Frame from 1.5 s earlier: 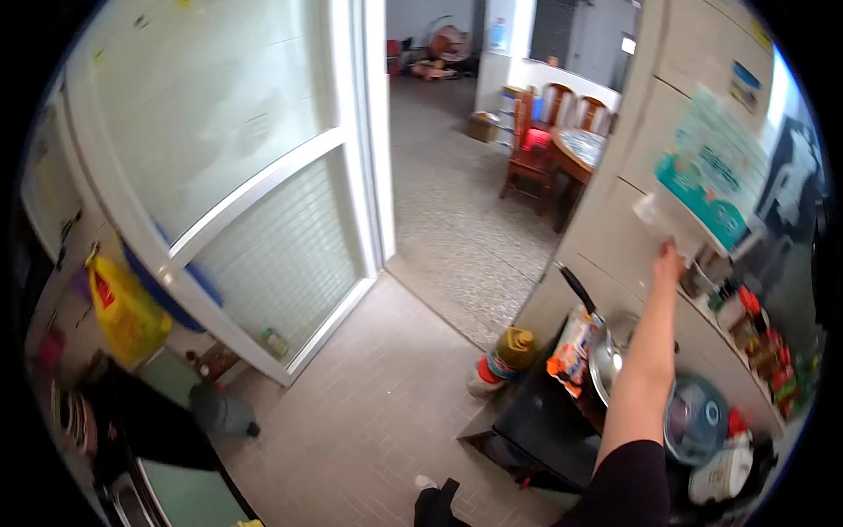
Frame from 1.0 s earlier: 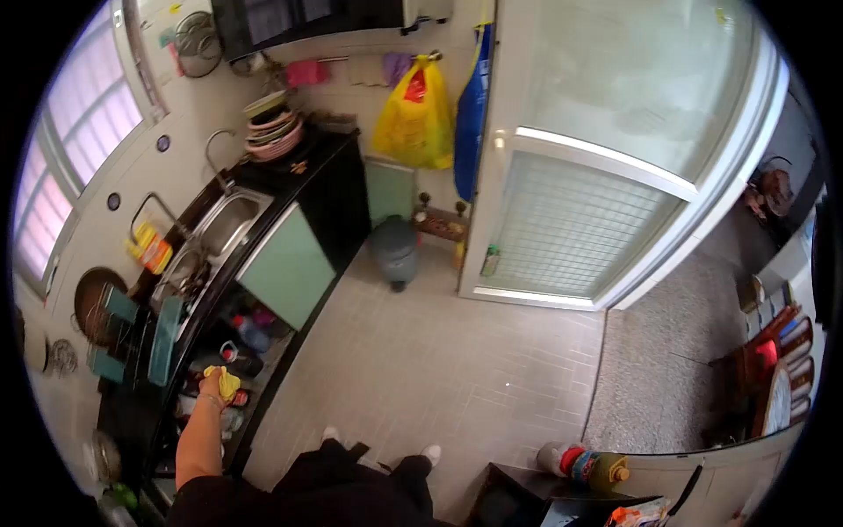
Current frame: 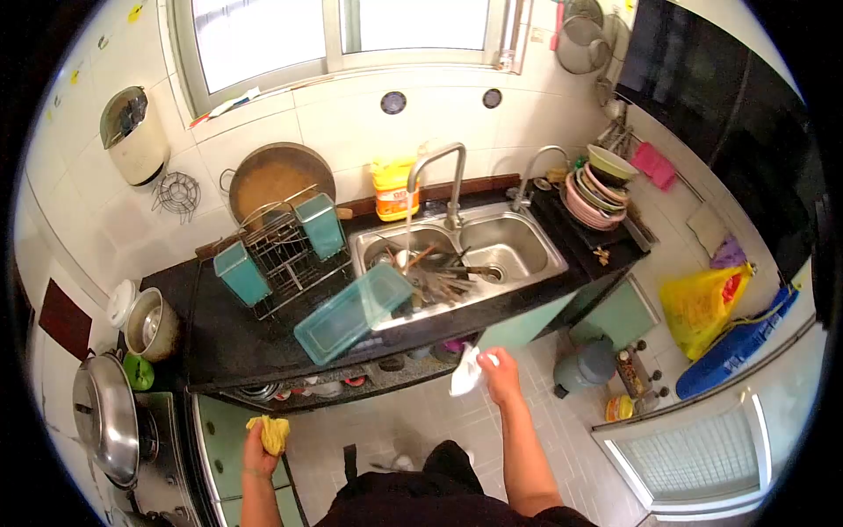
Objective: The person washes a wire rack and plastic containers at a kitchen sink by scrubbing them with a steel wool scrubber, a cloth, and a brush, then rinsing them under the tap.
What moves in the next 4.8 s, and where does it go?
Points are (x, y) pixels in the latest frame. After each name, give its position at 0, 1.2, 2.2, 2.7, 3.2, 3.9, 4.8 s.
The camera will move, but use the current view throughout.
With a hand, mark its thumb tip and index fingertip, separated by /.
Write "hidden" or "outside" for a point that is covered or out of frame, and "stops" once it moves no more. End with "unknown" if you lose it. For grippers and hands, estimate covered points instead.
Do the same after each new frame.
white paper tissue: (466, 372) (409, 228) (399, 217) (410, 220) (417, 221) hidden hidden
yellow cloth: (271, 433) (257, 337) (379, 262) (402, 248) (408, 243) (386, 252) (355, 270)
left hand: (258, 421)/(267, 418) (235, 331)/(243, 325) (382, 248)/(379, 240) (398, 229)/(394, 227) (407, 221)/(405, 223) (378, 228)/(376, 232) (341, 245)/(340, 253)
right hand: (477, 361)/(482, 355) (415, 215)/(411, 224) (400, 218)/(402, 211) (422, 225)/(424, 219) (426, 214)/(427, 208) (511, 109)/(491, 94) (561, 110)/(549, 101)

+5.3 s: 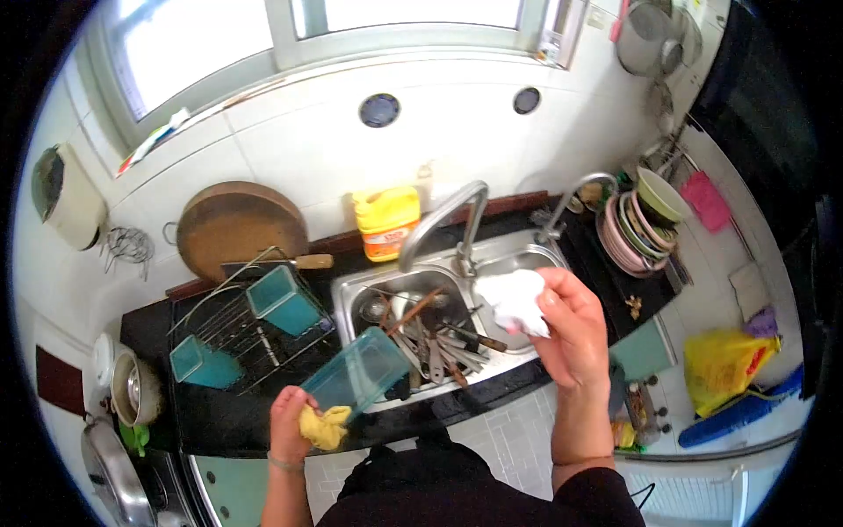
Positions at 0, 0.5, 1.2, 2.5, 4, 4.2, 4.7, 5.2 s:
white paper tissue: (514, 300) (526, 491) hidden (563, 290) hidden (724, 502) (635, 429) hidden
yellow cloth: (324, 426) (324, 427) (326, 434) (327, 426) (417, 458) (449, 463) (591, 431) (541, 506)
left hand: (300, 392)/(302, 397) (302, 395)/(305, 400) (300, 402)/(303, 406) (306, 394)/(309, 401) (408, 426)/(409, 433) (443, 436)/(443, 443) (585, 407)/(584, 414) (526, 496)/(534, 493)
right hand: (547, 293)/(531, 283) (541, 488)/(521, 456) outside (585, 289)/(571, 274) unknown

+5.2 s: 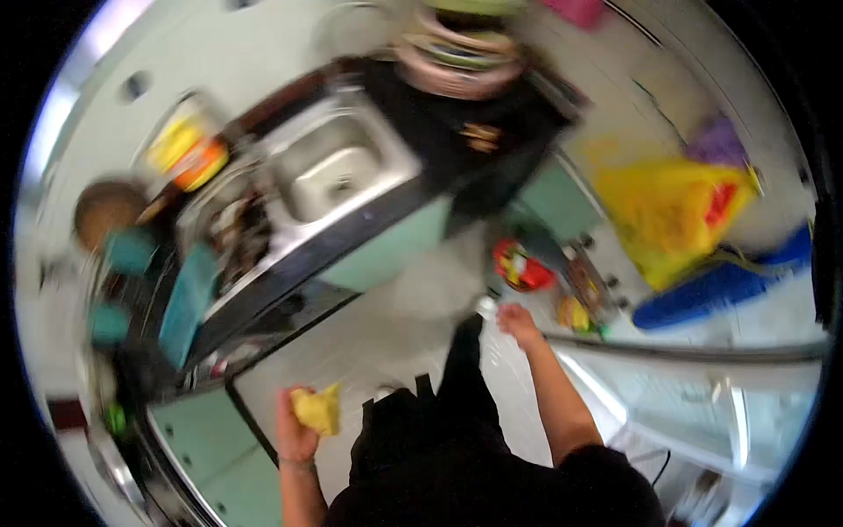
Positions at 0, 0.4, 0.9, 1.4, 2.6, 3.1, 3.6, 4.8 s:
yellow cloth: (317, 408) (272, 454) (177, 344) (203, 251) (184, 192) (168, 196) (172, 198) (182, 184)
metal wire rack: (129, 290) (129, 290) (129, 290) (129, 290) (141, 255) (155, 254) stops
teal plastic utensil holder: (129, 250) (129, 250) (129, 250) (129, 250) (151, 215) (166, 231) (172, 222) (201, 213)
teal plastic utensil holder: (109, 323) (109, 323) (109, 323) (109, 323) (118, 302) (123, 305) (120, 297) (120, 275)
left hand: (285, 389)/(302, 387) (246, 450)/(245, 445) (137, 350)/(143, 346) (115, 320)/(115, 313) (104, 269)/(94, 249) (113, 273)/(104, 257) (114, 265)/(106, 246) (118, 250)/(110, 233)
right hand: (494, 317)/(495, 311) (274, 451)/(263, 431) (209, 298)/(212, 323) (205, 229)/(203, 233) (183, 177)/(189, 170) (163, 190)/(175, 178) (176, 194)/(169, 182) (180, 181)/(183, 176)

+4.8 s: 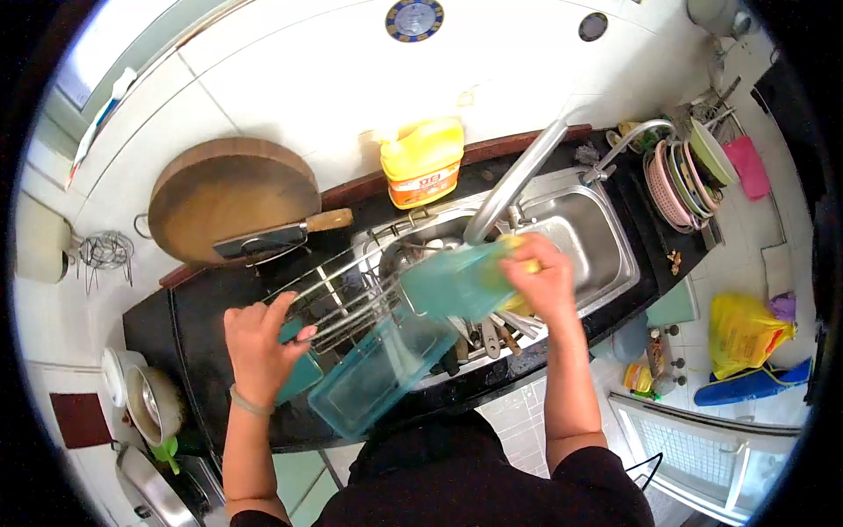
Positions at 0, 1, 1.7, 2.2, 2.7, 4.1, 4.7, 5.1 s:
yellow cloth: (516, 270) (485, 282) (475, 254) (428, 264) (487, 294) (570, 327) stops
metal wire rack: (336, 303) (247, 318) stops
teal plastic utensil holder: (457, 282) (435, 267) (437, 287) (413, 290) (438, 288) (433, 268) (416, 249) (416, 273)
teal plastic utensil holder: (296, 365) (228, 401) stops
left hand: (309, 331)/(289, 297) (225, 396)/(172, 351) (439, 309)/(426, 272) (436, 300)/(417, 267) (439, 312)/(417, 269) (452, 240)/(429, 221) (438, 233)/(408, 210) (422, 248)/(390, 240)
right hand: (509, 262)/(518, 258) (471, 248)/(473, 250) (463, 255)/(470, 246) (438, 261)/(444, 252) (486, 258)/(480, 257) (594, 309)/(600, 306) (706, 277)/(711, 272) (714, 237)/(721, 233)

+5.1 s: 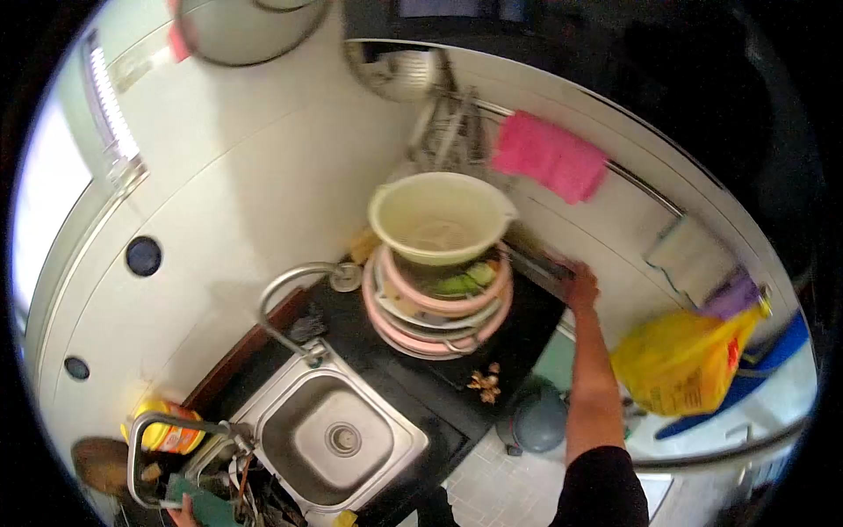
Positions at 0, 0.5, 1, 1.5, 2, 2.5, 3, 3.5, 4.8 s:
teal plastic utensil holder: (200, 503) (197, 510) (178, 525) (174, 519) (191, 512) (194, 526) (192, 525) (197, 516) (185, 518)
pink scrub brush: (560, 261) (592, 284) outside (192, 512) (193, 520) (182, 514) (194, 516) (191, 504) (199, 503)
left hand: (182, 492)/(169, 488) (186, 505)/(167, 497) outside/(167, 513) outside/(161, 510) (200, 521)/(179, 501) (196, 524)/(184, 507) (190, 522)/(178, 500) (206, 526)/(184, 506) outside/(173, 503)
right hand: (564, 282)/(574, 267) (594, 307)/(593, 306) outside (203, 526)/(198, 514) outside/(199, 521) outside/(190, 517) (207, 526)/(199, 515) (203, 516)/(198, 507) (210, 518)/(207, 506)

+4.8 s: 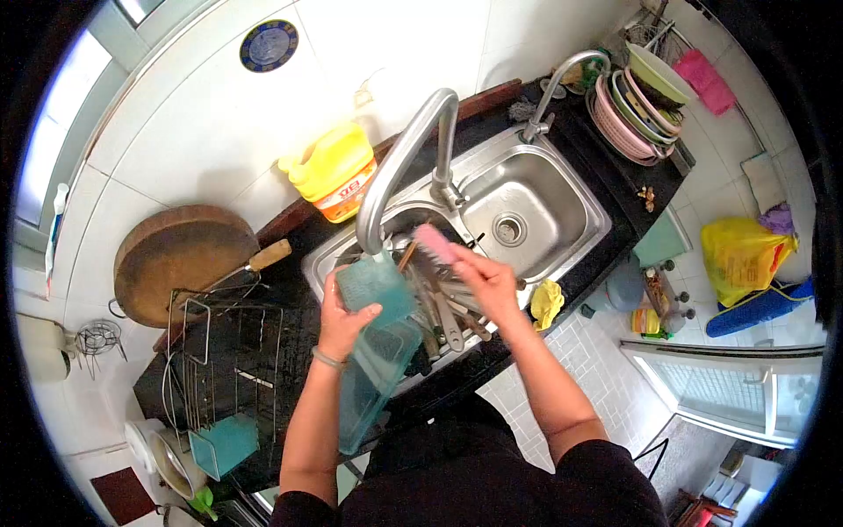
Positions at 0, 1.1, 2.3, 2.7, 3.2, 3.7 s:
teal plastic utensil holder: (375, 290) (366, 293) (394, 308) (404, 298) (418, 308) (414, 287)
pink scrub brush: (436, 245) (416, 287) (395, 259) (442, 233) (429, 230) (446, 246)
left hand: (381, 307)/(354, 268) (319, 267)/(353, 255) (359, 258)/(393, 256) (363, 260)/(396, 258) (379, 269)/(401, 268) (366, 271)/(382, 277)
right hand: (451, 267)/(448, 249) (427, 304)/(420, 286) (415, 277)/(411, 260) (455, 252)/(455, 240) (442, 248)/(441, 233) (447, 280)/(452, 277)

